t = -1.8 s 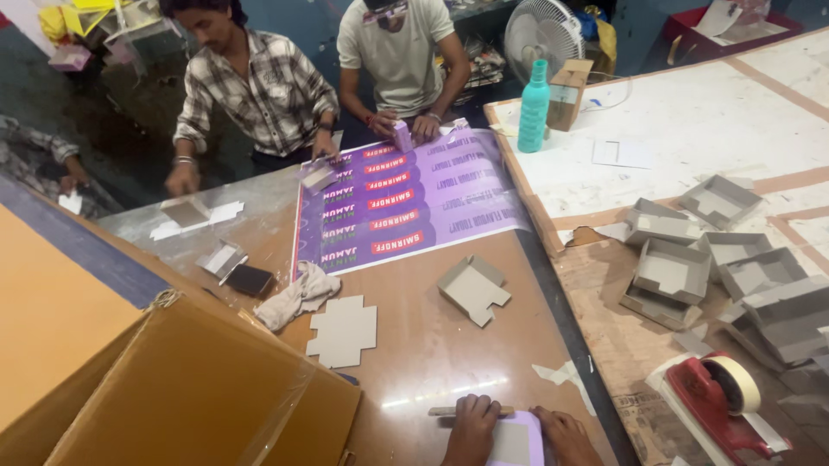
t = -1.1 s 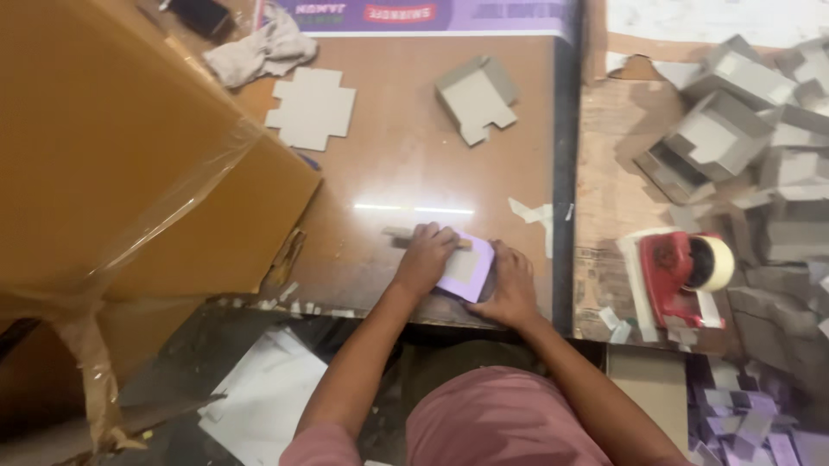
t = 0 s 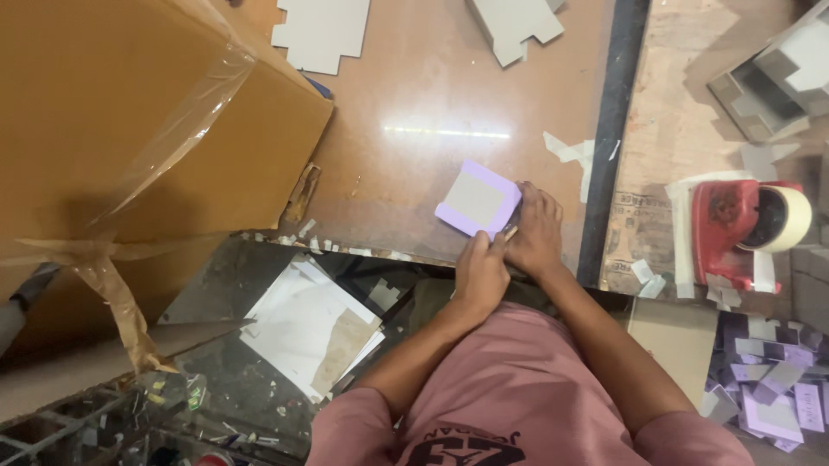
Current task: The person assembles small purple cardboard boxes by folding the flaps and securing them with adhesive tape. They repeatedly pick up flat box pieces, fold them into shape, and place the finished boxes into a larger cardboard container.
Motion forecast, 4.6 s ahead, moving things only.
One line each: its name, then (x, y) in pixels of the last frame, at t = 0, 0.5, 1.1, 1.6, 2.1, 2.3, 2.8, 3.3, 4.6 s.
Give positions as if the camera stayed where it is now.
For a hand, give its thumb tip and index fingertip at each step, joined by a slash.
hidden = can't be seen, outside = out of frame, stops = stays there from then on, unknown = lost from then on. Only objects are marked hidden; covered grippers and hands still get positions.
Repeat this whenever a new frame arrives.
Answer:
small purple cardboard box: (478, 202) (482, 210) (489, 216) (493, 213) (488, 218) (486, 220) (480, 221) (471, 200) (470, 218)
flat wooden stick: (494, 246) (387, 213) (460, 194) (491, 199) (485, 210) (477, 232) (456, 259) (440, 222) (434, 201)
left hand: (497, 256)/(503, 234) (390, 216)/(392, 197) (478, 188)/(473, 168) (504, 203)/(520, 185) (509, 228)/(519, 210) (502, 248)/(511, 235) (463, 275)/(479, 265) (440, 219)/(438, 207) (438, 199)/(432, 185)
right hand: (489, 234)/(522, 181) (488, 254)/(524, 185) (492, 260)/(527, 185) (493, 260)/(538, 182) (502, 262)/(527, 187) (500, 261)/(523, 190) (524, 239)/(506, 187) (494, 231)/(507, 202) (474, 268)/(508, 183)

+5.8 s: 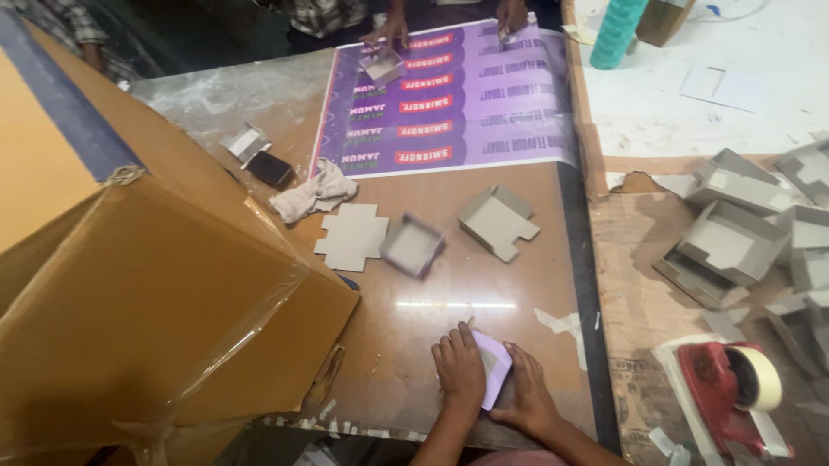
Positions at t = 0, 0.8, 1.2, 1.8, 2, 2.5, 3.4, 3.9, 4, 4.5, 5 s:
small purple cardboard box: (486, 369) (471, 364) (484, 352) (488, 344) (490, 345) stops
flat wooden stick: (461, 347) (480, 378) (463, 380) (480, 382) (426, 365) (373, 338) stops
left hand: (468, 345)/(459, 322) (510, 375)/(509, 360) (483, 373)/(487, 355) (505, 395)/(508, 390) (436, 361)/(431, 340) (468, 378)/(468, 349) (474, 378)/(470, 351) (470, 383)/(474, 359) (469, 380)/(474, 358) (465, 382)/(474, 363) (463, 382)/(473, 365)
right hand: (490, 413)/(509, 345) (495, 396)/(517, 338) (500, 392)/(520, 323) (503, 386)/(530, 324) (507, 392)/(522, 319) (509, 389)/(520, 324) (503, 386)/(503, 335) (511, 398)/(504, 339) (511, 397)/(503, 339) (509, 386)/(501, 341) (508, 380)/(499, 346)

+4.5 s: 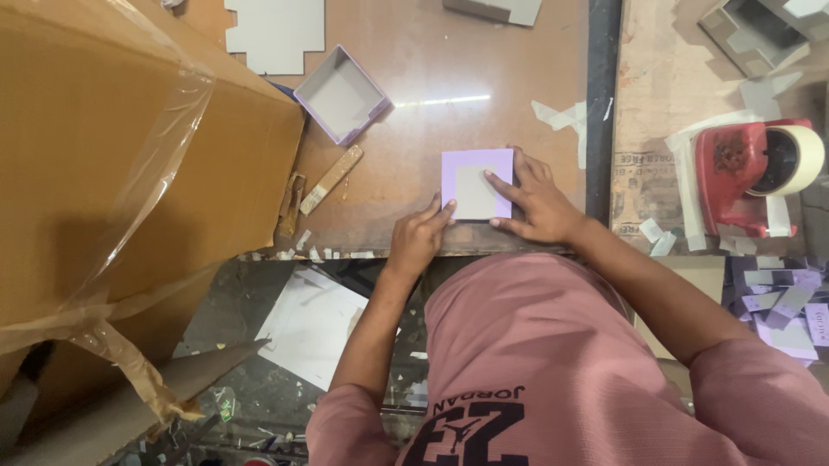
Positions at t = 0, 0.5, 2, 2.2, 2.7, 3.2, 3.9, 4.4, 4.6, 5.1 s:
small purple cardboard box: (477, 185) (476, 182) (466, 160) (480, 158) (476, 153) (486, 156) (489, 156) (486, 155) stops
left hand: (443, 222)/(454, 200) (440, 221)/(452, 203) (491, 212)/(507, 169) (494, 195)/(521, 156) (439, 189)/(453, 174) (450, 196)/(466, 182) (454, 193)/(471, 182) (454, 187)/(465, 182) (457, 189)/(468, 183) (453, 194)/(466, 191)
right hand: (493, 223)/(485, 172) (492, 215)/(482, 178) (533, 185)/(557, 141) (507, 200)/(518, 154) (499, 209)/(496, 191) (509, 190)/(507, 188) (505, 181)/(501, 170) (527, 203)/(519, 191) (521, 197)/(515, 185) (518, 194)/(515, 195)

